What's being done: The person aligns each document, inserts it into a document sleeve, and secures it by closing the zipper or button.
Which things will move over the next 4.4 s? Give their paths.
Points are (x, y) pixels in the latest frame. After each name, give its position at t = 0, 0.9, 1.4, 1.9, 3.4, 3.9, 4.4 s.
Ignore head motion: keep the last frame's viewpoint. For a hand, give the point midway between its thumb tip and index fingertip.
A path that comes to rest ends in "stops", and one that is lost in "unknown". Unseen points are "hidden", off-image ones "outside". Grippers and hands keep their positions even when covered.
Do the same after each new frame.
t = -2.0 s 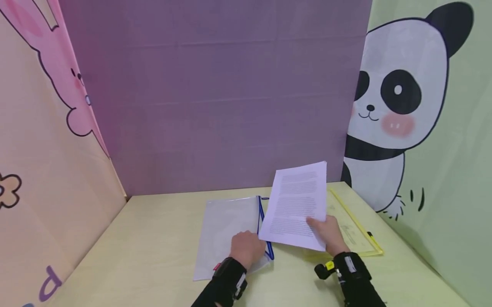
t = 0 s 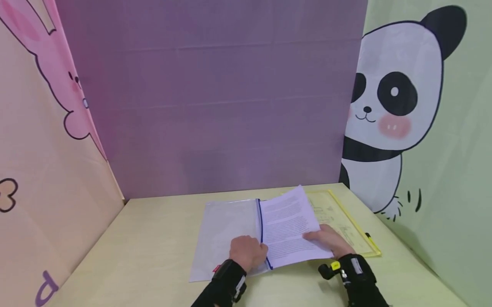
white printed document: (287, 228) (281, 231) (280, 231) (275, 232) (263, 233) stops
right hand: (303, 234) (302, 233) (306, 235) (299, 236) (292, 238) stops

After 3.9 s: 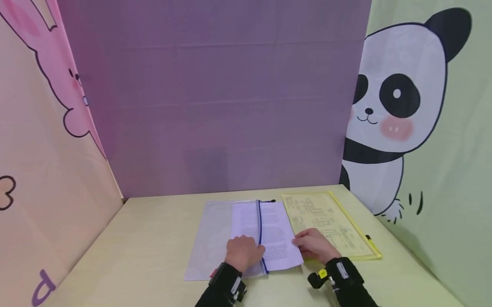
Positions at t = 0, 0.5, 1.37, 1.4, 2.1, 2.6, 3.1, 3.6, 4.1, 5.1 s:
white printed document: (263, 235) (259, 234) (252, 234) (252, 235) (253, 235) (251, 235) (247, 236) (247, 236) (244, 236) (238, 237)
left hand: (257, 252) (258, 253) (260, 252) (260, 252) (259, 245) (260, 246) (264, 246) stops
right hand: (293, 241) (289, 240) (283, 244) (283, 244) (286, 243) (282, 244) (280, 246) (280, 247) (277, 247) (269, 248)

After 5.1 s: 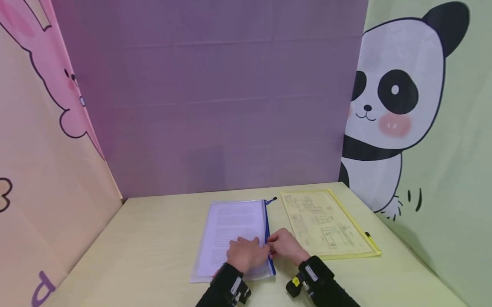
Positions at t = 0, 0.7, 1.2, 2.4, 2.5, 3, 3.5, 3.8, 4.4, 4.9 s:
white printed document: (237, 236) (235, 237) (232, 239) (227, 235) stops
left hand: (264, 242) (265, 244) (260, 250) (235, 257) (235, 257) (235, 257) (235, 257) (236, 257) (237, 256) (244, 255)
right hand: (268, 247) (267, 250) (272, 239) (286, 224) (286, 223) (285, 220) (284, 219) (286, 224) (280, 229) (279, 230)

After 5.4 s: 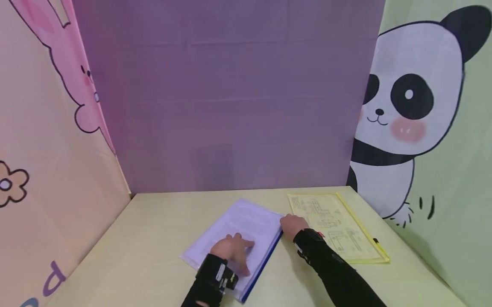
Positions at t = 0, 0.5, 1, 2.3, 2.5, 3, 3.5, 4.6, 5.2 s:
clear document sleeve with blue zipper: (237, 242) (237, 243) (237, 242) (239, 243) (239, 243) (239, 244) (239, 243) (242, 244) (247, 242)
right hand: (288, 228) (288, 230) (285, 234) (280, 232) (280, 233) (278, 241) (277, 244) (277, 234) (279, 230)

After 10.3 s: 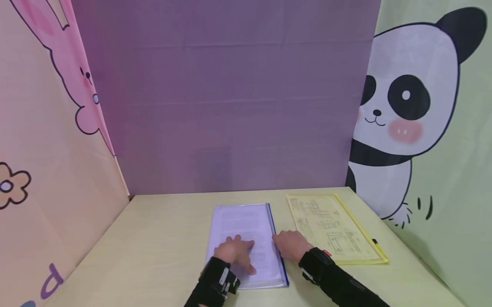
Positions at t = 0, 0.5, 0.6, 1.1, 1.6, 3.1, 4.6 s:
right hand: (280, 247) (281, 248) (281, 248) (280, 249) (281, 253) (282, 257) (283, 261)

